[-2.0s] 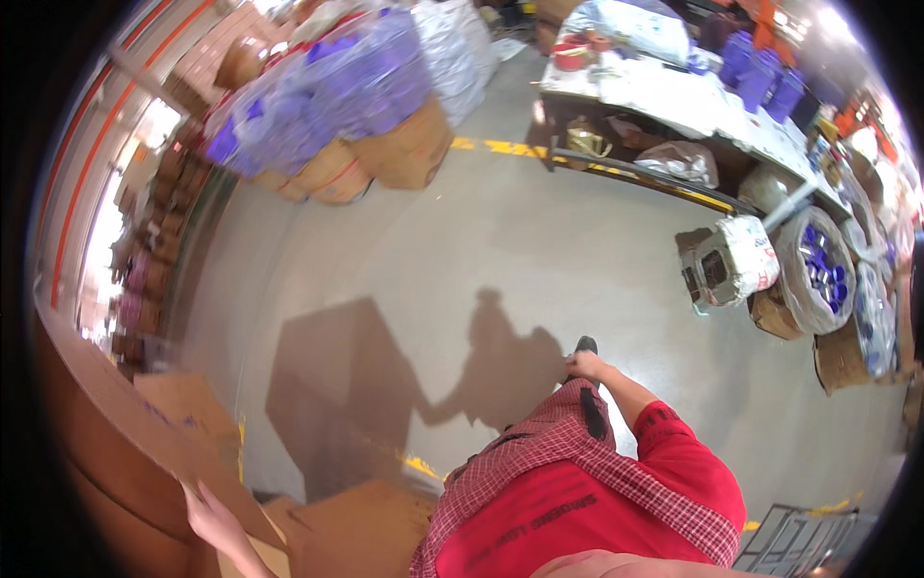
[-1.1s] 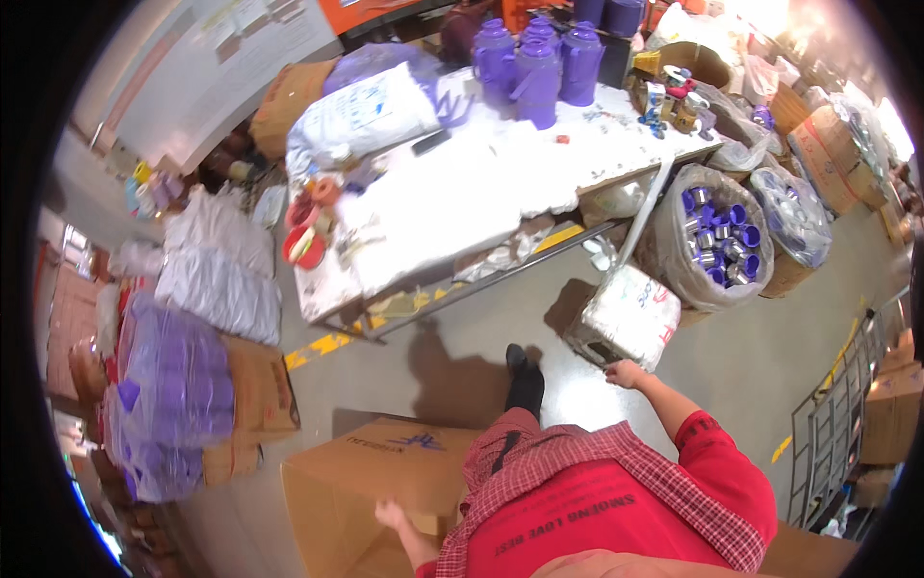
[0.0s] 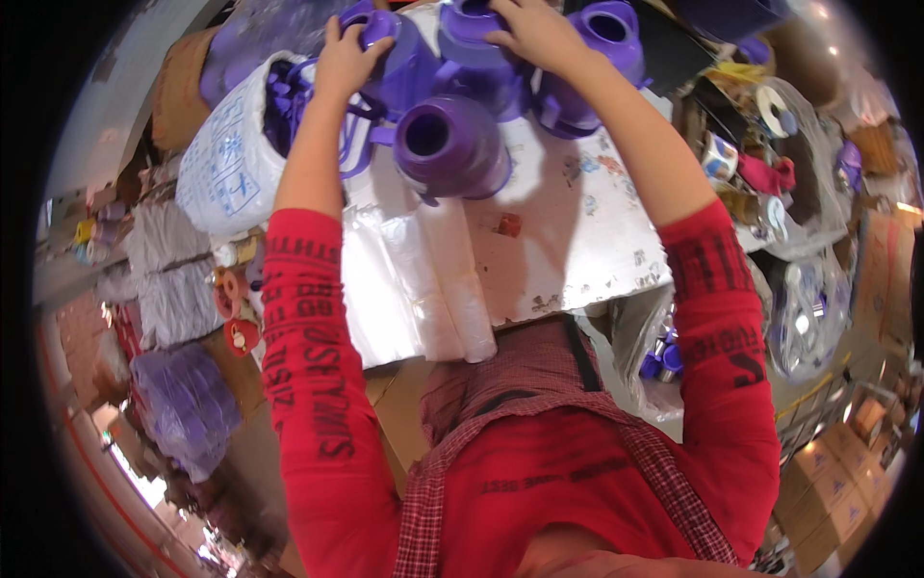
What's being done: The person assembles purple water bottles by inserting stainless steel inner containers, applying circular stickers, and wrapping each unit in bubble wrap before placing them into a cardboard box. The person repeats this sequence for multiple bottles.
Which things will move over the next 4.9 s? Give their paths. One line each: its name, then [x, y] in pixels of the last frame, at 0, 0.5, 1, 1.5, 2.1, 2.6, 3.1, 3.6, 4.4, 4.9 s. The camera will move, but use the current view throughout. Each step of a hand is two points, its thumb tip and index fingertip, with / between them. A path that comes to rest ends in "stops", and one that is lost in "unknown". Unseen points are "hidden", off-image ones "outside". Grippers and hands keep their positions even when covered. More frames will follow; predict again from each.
purple thermos shell: [383, 61] [459, 85] [476, 120] stops
purple thermos shell: [481, 61] [555, 92] [565, 114] stops
plastic-wrapped metal weight: [284, 340] [284, 340] [284, 340] [297, 338] [283, 368] [265, 369] stops
flat stack of clear plastic bags: [383, 282] [383, 282] [383, 282] [383, 282] [364, 292] [347, 297] stops
left hand: [392, 39]/[361, 24] [461, 85]/[445, 87] [350, 334]/[341, 311] [305, 342]/[298, 326] [280, 353]/[275, 365] [312, 351]/[291, 339] [301, 342]/[300, 337] [308, 346]/[289, 333] [311, 325]/[306, 325] [312, 323]/[303, 322]
right hand: [495, 35]/[501, 6] [601, 82]/[603, 70] [449, 345]/[437, 326] [353, 356]/[349, 345] [310, 321]/[326, 308] [292, 333]/[299, 325] [377, 310]/[371, 284] [367, 307]/[383, 287] [418, 278]/[434, 250] [432, 272]/[445, 241]

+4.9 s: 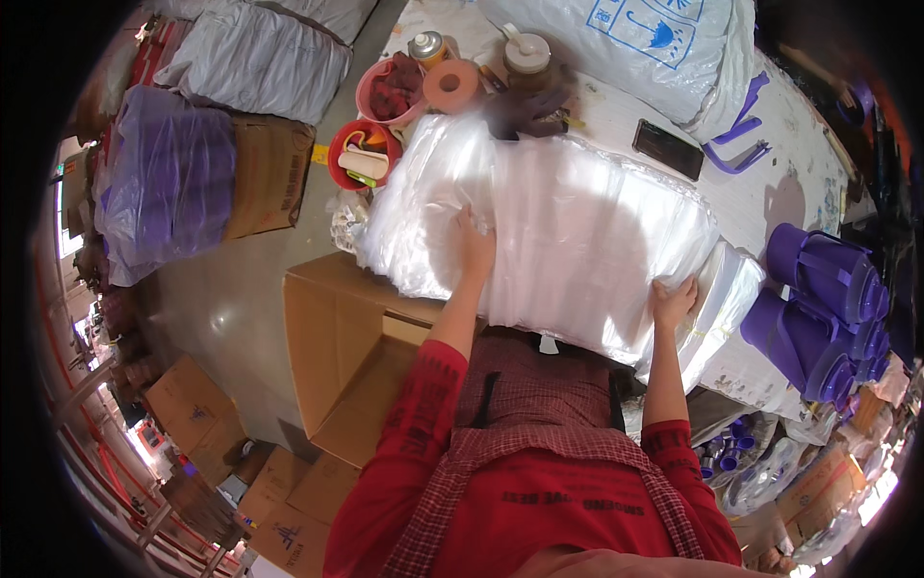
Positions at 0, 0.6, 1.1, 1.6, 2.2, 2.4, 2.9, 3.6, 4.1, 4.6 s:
flat stack of clear plastic bags: [537, 231] [536, 231] [541, 235] [553, 242] stops
bundle of clear plastic bags: [705, 306] [705, 306] [705, 306] [705, 306] [683, 342] [615, 326] [409, 423] [382, 443] [390, 454] [422, 419]
left hand: [485, 222]/[467, 208] [521, 217]/[514, 210] [478, 216]/[471, 185] [505, 248]/[508, 210] [656, 349]/[652, 328] [597, 352]/[609, 332] [424, 435]/[409, 404] [397, 437]/[389, 417] [376, 463]/[390, 436] [430, 451]/[408, 417]
right hand: [655, 283]/[693, 274] [656, 281]/[696, 274] [651, 280]/[691, 272] [624, 295]/[655, 264] [684, 364]/[691, 347] [592, 429]/[606, 407] [403, 440]/[395, 431] [354, 469]/[360, 458] [386, 405]/[392, 393] [410, 439]/[422, 395]

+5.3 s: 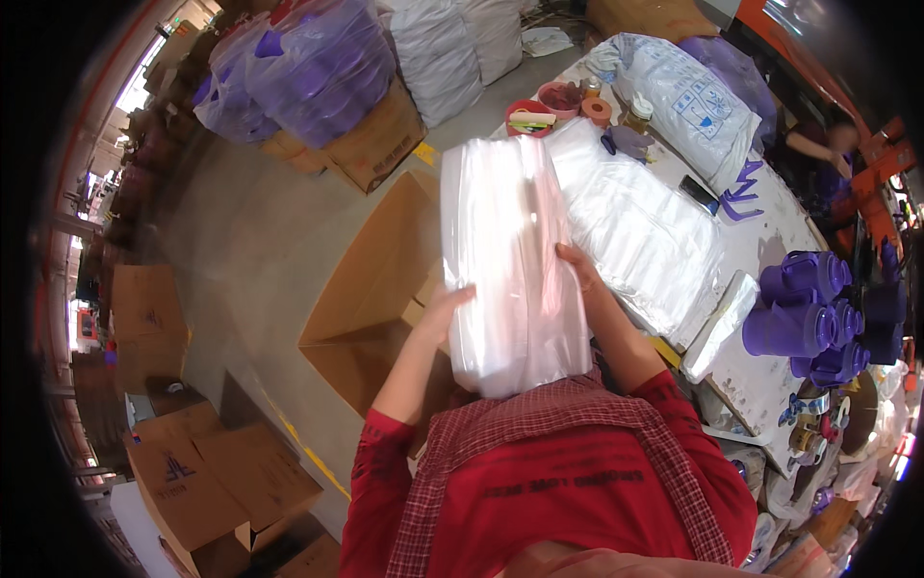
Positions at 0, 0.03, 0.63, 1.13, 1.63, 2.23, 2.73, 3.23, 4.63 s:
bundle of clear plastic bags: [513, 267] [512, 266] [470, 238] [597, 236] [616, 252] [604, 194] [642, 187] [608, 167] [618, 228]
left hand: [468, 283]/[477, 273] [469, 288]/[475, 275] [351, 245]/[350, 207] unknown
right hand: [560, 249]/[534, 242] [559, 250]/[532, 242] [590, 247]/[550, 242] [633, 225]/[604, 199] [645, 194]/[614, 170] [727, 186]/[687, 155] [762, 187]/[731, 150] [685, 243]/[669, 238] [684, 303]/[697, 311]

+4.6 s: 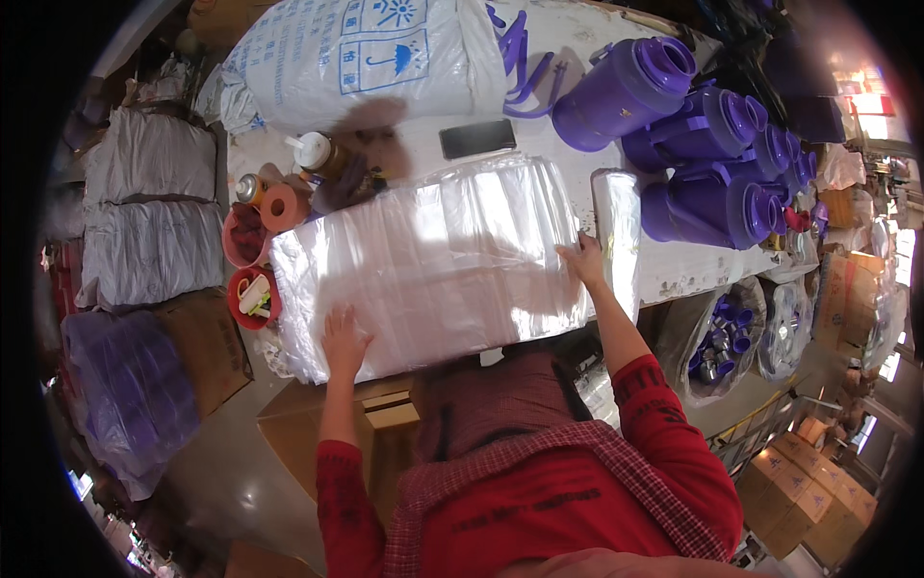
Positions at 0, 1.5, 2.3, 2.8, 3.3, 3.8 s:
bundle of clear plastic bags: [618, 238] [449, 351] [383, 501] [388, 499] [402, 494] [404, 508]
left hand: [359, 336]/[339, 305] [470, 421]/[480, 378] [404, 526]/[405, 502] [412, 542]/[408, 516] [427, 536]/[428, 516] [420, 540]/[417, 515]
right hand: [560, 248]/[579, 233] [498, 413]/[500, 387] [380, 556]/[414, 555] [412, 520]/[396, 512] [415, 528]/[416, 519] [396, 495]/[396, 495]

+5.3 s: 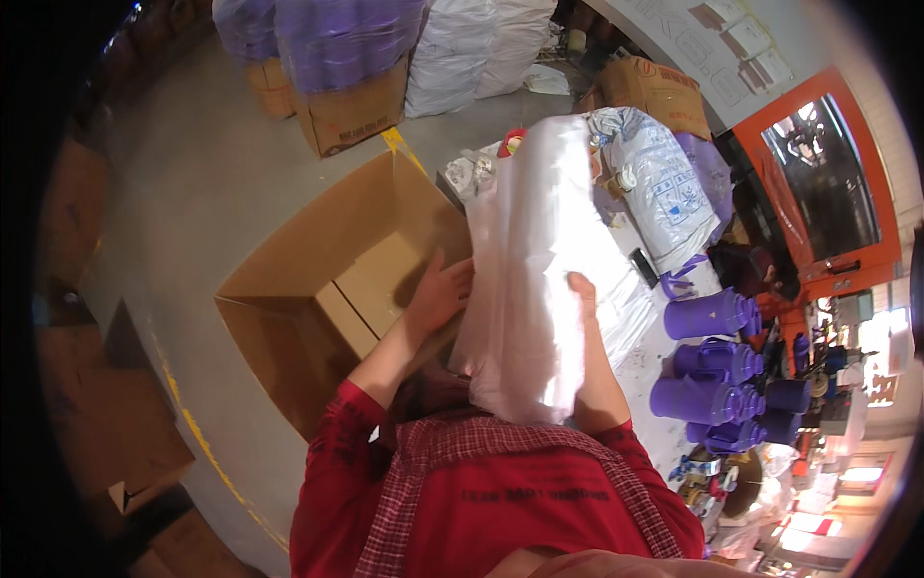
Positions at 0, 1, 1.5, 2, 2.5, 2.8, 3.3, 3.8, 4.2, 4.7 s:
bundle of clear plastic bags: [531, 267] [544, 278] [527, 272] [442, 149] [246, 196] [401, 222] [536, 280] [527, 293] [541, 285] [550, 286]
left hand: [445, 252]/[482, 261] [520, 266]/[521, 255] [510, 258]/[511, 252] [355, 50]/[350, 35] unknown
right hand: [574, 279]/[535, 257] [619, 302]/[592, 266] [586, 282]/[564, 251] [459, 262]/[463, 249] [395, 277]/[383, 267] [520, 299]/[513, 298] [614, 360]/[613, 363] [615, 361]/[622, 364] [558, 256]/[555, 252] [542, 222]/[532, 227]

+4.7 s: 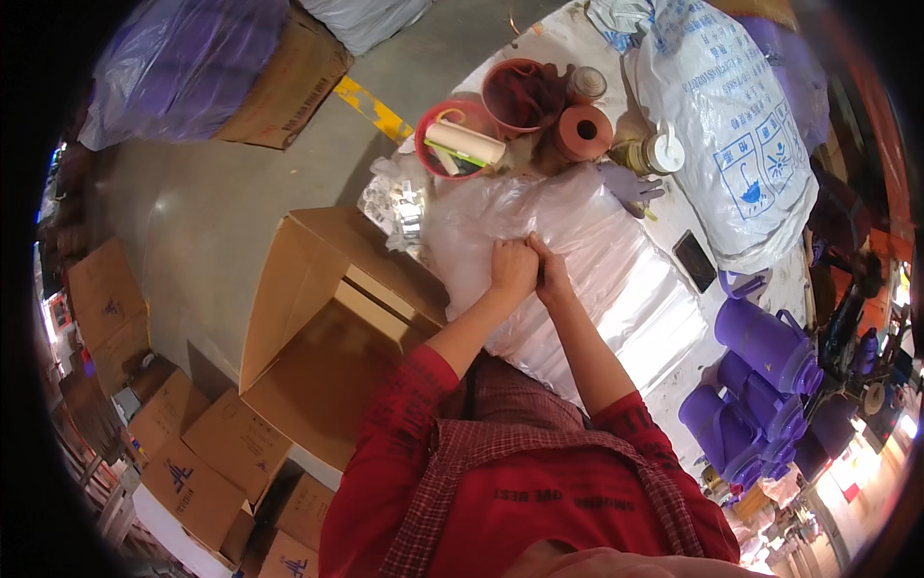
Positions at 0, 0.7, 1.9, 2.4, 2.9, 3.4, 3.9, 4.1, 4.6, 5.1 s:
purple thermos shell: [772, 445] [772, 445] [772, 445] [772, 445] [772, 445] [772, 445] [772, 445] [764, 427] [733, 455] [728, 456]
purple thermos shell: [765, 344] [765, 344] [765, 344] [765, 344] [765, 344] [765, 344] [773, 351] [772, 355] [721, 412] [697, 438]
plastic-wrapped metal weight: [400, 205] [400, 205] [400, 205] [411, 209] [527, 270] hidden hidden hidden [720, 462] hidden
bundle of clear plastic bags: [570, 275] [577, 279] [592, 293] [588, 292] [592, 300] [619, 332] stops
left hand: [528, 267]/[523, 243] [490, 210]/[449, 184] [522, 270]/[517, 235] [425, 237]/[388, 201] [492, 263]/[532, 247] [550, 292]/[590, 287] [787, 365]/[820, 352] [788, 372]/[804, 366] [725, 433]/[744, 423] [719, 435]/[729, 411]
right hand: [531, 234]/[520, 236] [526, 245]/[524, 244] [544, 226]/[549, 234] [539, 229]/[547, 238] [529, 230]/[546, 240] [602, 368]/[621, 360] [777, 454]/[797, 451] [771, 437]/[790, 424] [740, 469]/[754, 462] [770, 467]/[781, 471]

